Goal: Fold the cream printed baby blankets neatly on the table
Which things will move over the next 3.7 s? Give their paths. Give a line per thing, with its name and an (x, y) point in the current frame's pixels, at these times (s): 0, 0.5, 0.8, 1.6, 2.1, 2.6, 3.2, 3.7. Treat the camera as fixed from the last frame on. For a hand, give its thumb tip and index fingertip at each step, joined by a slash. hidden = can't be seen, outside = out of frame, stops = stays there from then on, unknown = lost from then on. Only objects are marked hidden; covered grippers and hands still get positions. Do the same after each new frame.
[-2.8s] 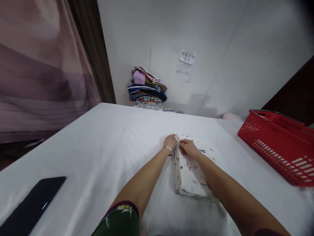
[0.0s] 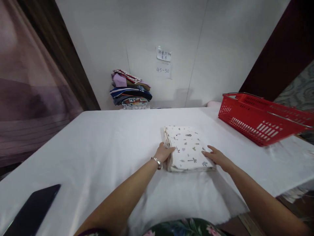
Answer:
folded cream printed baby blanket: (188, 149) (179, 149) (179, 148) (196, 159) (193, 162) (193, 162) stops
left hand: (174, 148)/(164, 143) (162, 147)/(155, 143) (165, 147)/(155, 143) (190, 182)/(182, 170) (165, 141)/(166, 141) (165, 138)/(162, 137) (164, 138)/(164, 140) (167, 137)/(162, 136)
right hand: (203, 151)/(207, 147) (194, 156)/(197, 148) (202, 168)/(200, 156) (230, 166)/(221, 160) (174, 142)/(174, 139) (173, 137)/(174, 130) (166, 141)/(165, 138) (171, 136)/(170, 130)

